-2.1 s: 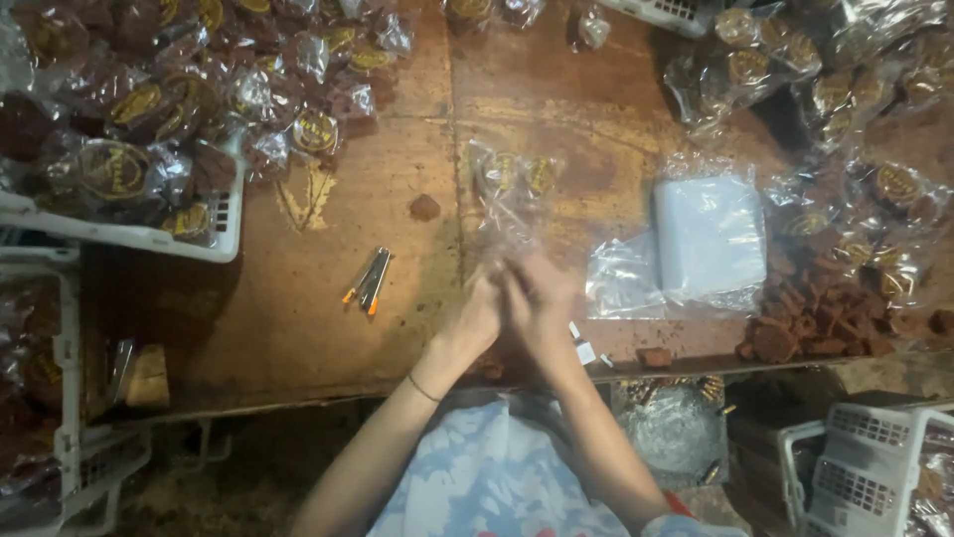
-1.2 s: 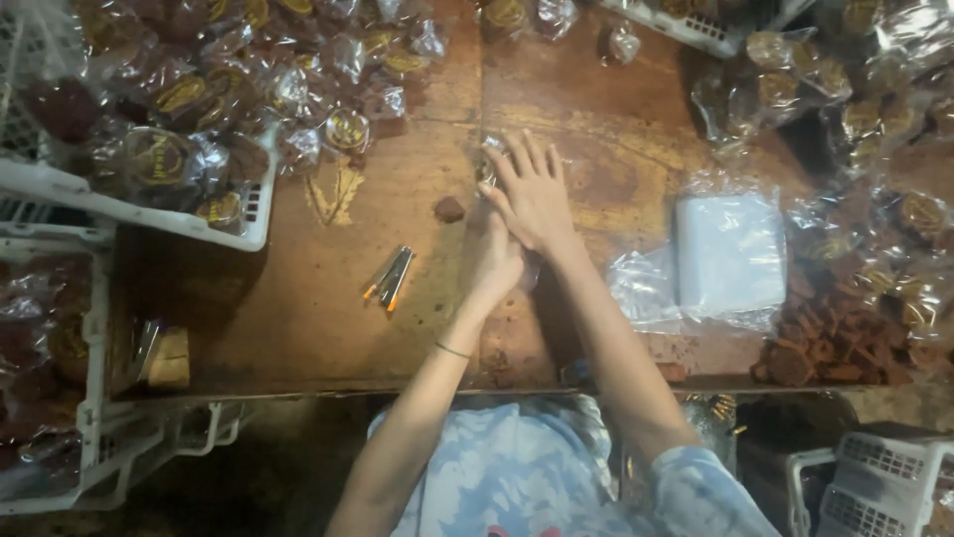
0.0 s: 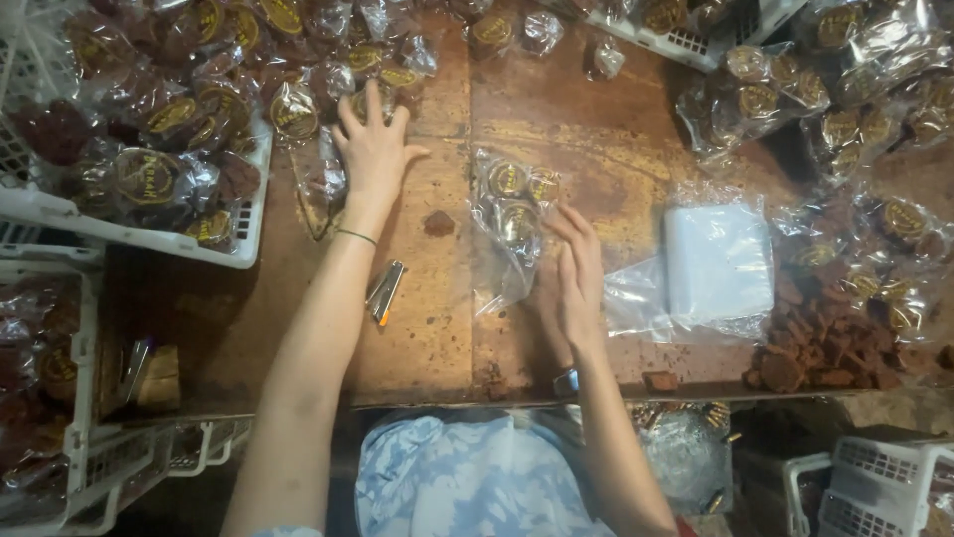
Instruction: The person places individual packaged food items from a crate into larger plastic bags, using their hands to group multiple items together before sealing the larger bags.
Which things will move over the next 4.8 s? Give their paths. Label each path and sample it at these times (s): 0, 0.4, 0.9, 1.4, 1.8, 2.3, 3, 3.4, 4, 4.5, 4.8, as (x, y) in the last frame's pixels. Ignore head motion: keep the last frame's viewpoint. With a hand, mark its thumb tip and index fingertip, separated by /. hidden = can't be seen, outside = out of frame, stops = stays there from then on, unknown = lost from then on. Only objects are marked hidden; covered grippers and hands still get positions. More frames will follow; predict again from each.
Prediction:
wrapped brown food with gold label: (349, 134) (372, 164) (408, 286) (498, 311) (483, 329) hidden hidden hidden hidden hidden hidden
wrapped brown food with gold label: hidden hidden (367, 191) (367, 191) (367, 191) (359, 166) (421, 297) (500, 286) (499, 262) hidden hidden
left hand: (433, 150)/(401, 129) (392, 165)/(344, 136) (420, 300)/(400, 241) (515, 322)/(526, 295) (474, 328)/(489, 308) (393, 201)/(382, 176) (414, 311)/(433, 263) (504, 330)/(517, 314) (508, 279)/(495, 273) (515, 263)/(503, 274) (520, 257)/(504, 274)
right hand: (564, 246)/(543, 222) (488, 282)/(548, 258) (515, 287)/(513, 280) (529, 287)/(532, 283) (549, 287)/(547, 289) (516, 298)/(515, 294) (516, 299)/(506, 286) (504, 297)/(502, 292) (545, 235)/(539, 234) (506, 320)/(508, 324) (514, 334)/(515, 335)

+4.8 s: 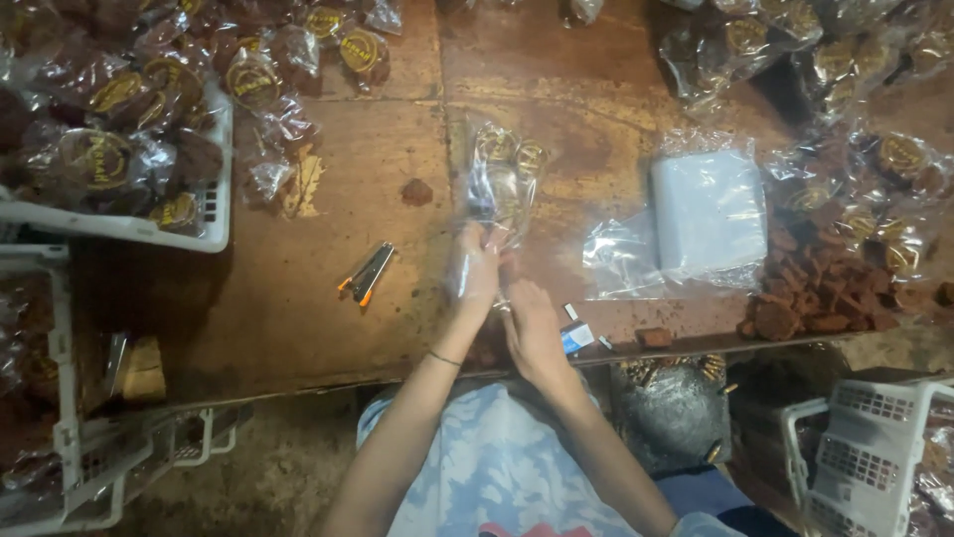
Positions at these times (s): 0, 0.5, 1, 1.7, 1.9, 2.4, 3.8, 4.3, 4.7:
clear plastic bag filled with packets: (499, 191) (496, 189) (495, 149) (492, 170) (490, 175) (496, 176) (499, 162) (488, 163) (487, 156)
wrapped brown food with gold label: (268, 179) (268, 179) (268, 179) (250, 159) (277, 171) (292, 187) hidden hidden hidden
left hand: (504, 225)/(489, 244) (500, 237)/(485, 247) (497, 269)/(504, 230) (275, 168)/(246, 155) (301, 183)/(258, 167) (313, 210)/(279, 182) (439, 229)/(439, 227) (445, 258)/(442, 269) (439, 263)/(434, 271)
right hand: (501, 304)/(502, 305) (521, 185)/(523, 165) (460, 187)/(467, 135) (467, 184)/(473, 136) (486, 201)/(485, 149) (489, 263)/(486, 225) (443, 242)/(427, 205) (471, 226)/(439, 204) (469, 219)/(433, 191)

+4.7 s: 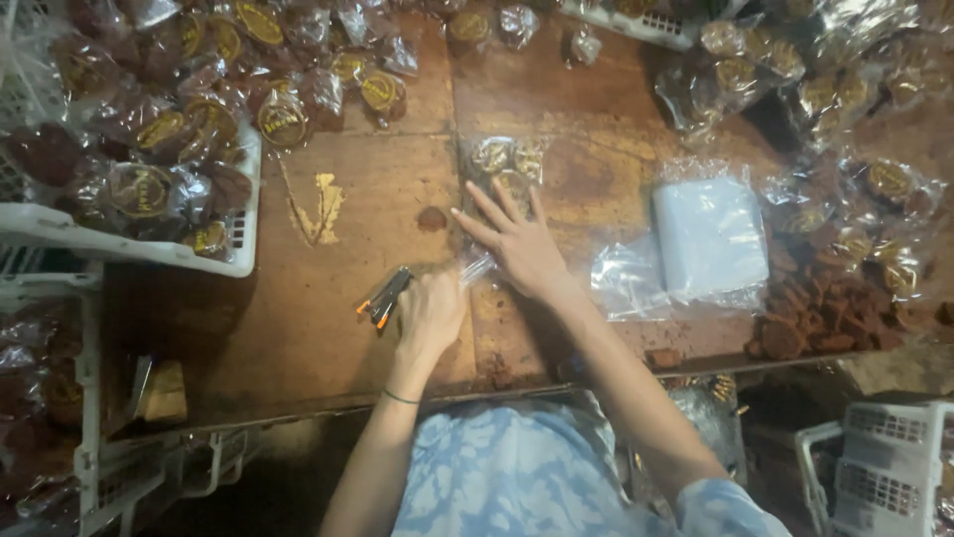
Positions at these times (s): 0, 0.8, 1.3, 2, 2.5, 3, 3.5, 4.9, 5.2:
clear plastic bag filled with packets: (502, 182) (504, 180) (512, 187) (514, 175) (510, 181) (508, 185) (504, 208) (505, 271) (518, 257)
left hand: (458, 282)/(453, 291) (456, 295)/(450, 307) (533, 231)/(544, 223) (480, 260)/(468, 262) (468, 274)/(462, 281) (467, 283)/(461, 287) (452, 279)/(441, 290) (508, 257)/(497, 254) (511, 252)/(498, 255)
right hand: (485, 241)/(452, 215) (504, 239)/(463, 221) (535, 280)/(540, 291) (500, 256)/(471, 207) (499, 246)/(469, 205) (501, 232)/(469, 209) (560, 275)/(531, 243) (490, 250)/(508, 243) (519, 189)/(543, 172)

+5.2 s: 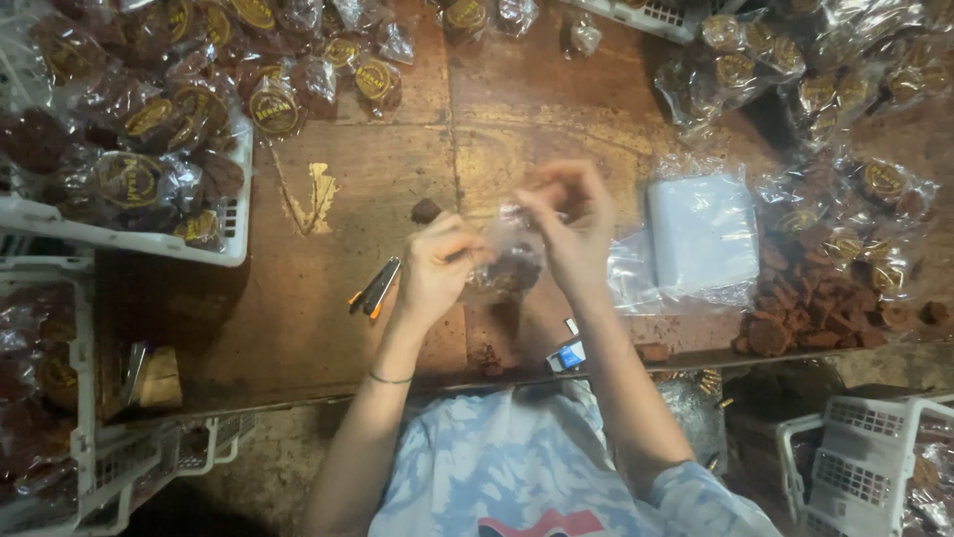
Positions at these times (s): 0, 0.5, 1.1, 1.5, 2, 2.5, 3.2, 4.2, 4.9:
clear plastic bag filled with packets: (507, 257) (492, 267) (509, 255) (513, 271) (525, 279) (493, 268) (479, 289) (485, 282) hidden
metal stapler with orange tips: (376, 286) (376, 286) (376, 286) (376, 286) (376, 286) (386, 278) (429, 260) (438, 253) (399, 281)
left hand: (500, 251)/(488, 254) (498, 253)/(502, 248) (510, 254)/(507, 240) (513, 246)/(503, 235) (509, 259)/(502, 264) (411, 295)/(367, 271) (419, 226)/(443, 255) (430, 213)/(446, 256) (373, 236)/(390, 269)
right hand: (509, 189)/(533, 172) (504, 254)/(510, 254) (523, 245)/(525, 256) (525, 257)/(535, 272) (509, 278)/(539, 250) (509, 251)/(516, 258) (460, 278)/(467, 273) (473, 297)/(489, 264) unknown

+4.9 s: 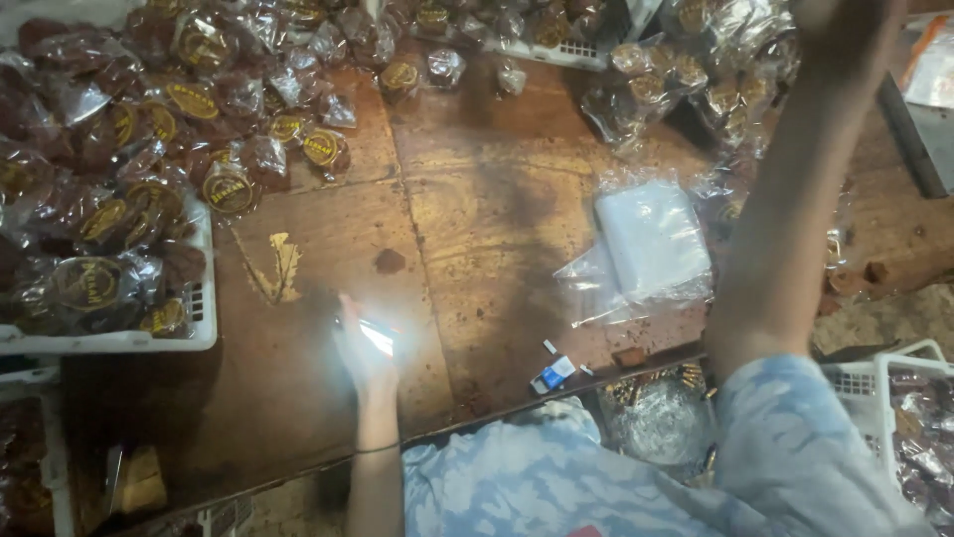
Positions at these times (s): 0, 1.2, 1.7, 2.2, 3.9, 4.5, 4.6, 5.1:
metal stapler with orange tips: (373, 336) (341, 356) stops
empty clear plastic bag: (589, 286) (619, 286) (448, 236) (477, 248) (488, 243) (482, 235) (478, 233) (491, 238)
left hand: (340, 297)/(362, 325) (460, 282)/(457, 288) (455, 277)/(463, 284) (438, 290)/(448, 277) (433, 295)/(444, 295) (434, 294)/(439, 294) (438, 289)/(441, 291) (450, 290)/(441, 296)

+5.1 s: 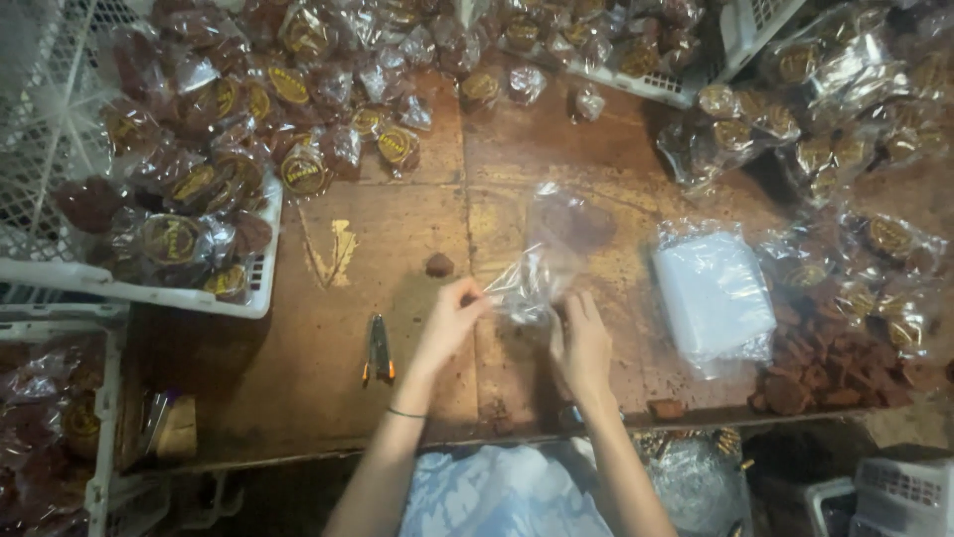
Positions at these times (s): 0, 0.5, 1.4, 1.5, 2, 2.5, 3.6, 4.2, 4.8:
empty clear plastic bag: (544, 257) (544, 254) (566, 260) (565, 253) (563, 259) (563, 259) (567, 253) (567, 252) (547, 235)
wrapped brown food with gold label: (396, 148) (396, 148) (396, 148) (396, 148) (413, 157) (419, 226) (505, 323) (504, 323) (502, 300)
wrapped brown food with gold label: (304, 170) (304, 170) (301, 154) (302, 145) (319, 151) stops
left hand: (494, 301)/(484, 305) (499, 299)/(497, 297) (338, 178)/(314, 156) (328, 169)/(311, 139) (425, 163)/(396, 153) (429, 235)/(426, 217) (512, 325)/(500, 298) (511, 324)/(500, 299) (498, 303)/(480, 278)
right hand: (551, 315)/(554, 311) (564, 312)/(566, 305) (528, 326)/(528, 317) (526, 325)/(527, 315) (529, 321)/(530, 317) (512, 332)/(512, 321) (530, 336)/(512, 300) (533, 336)/(516, 301) (539, 290)/(541, 284)

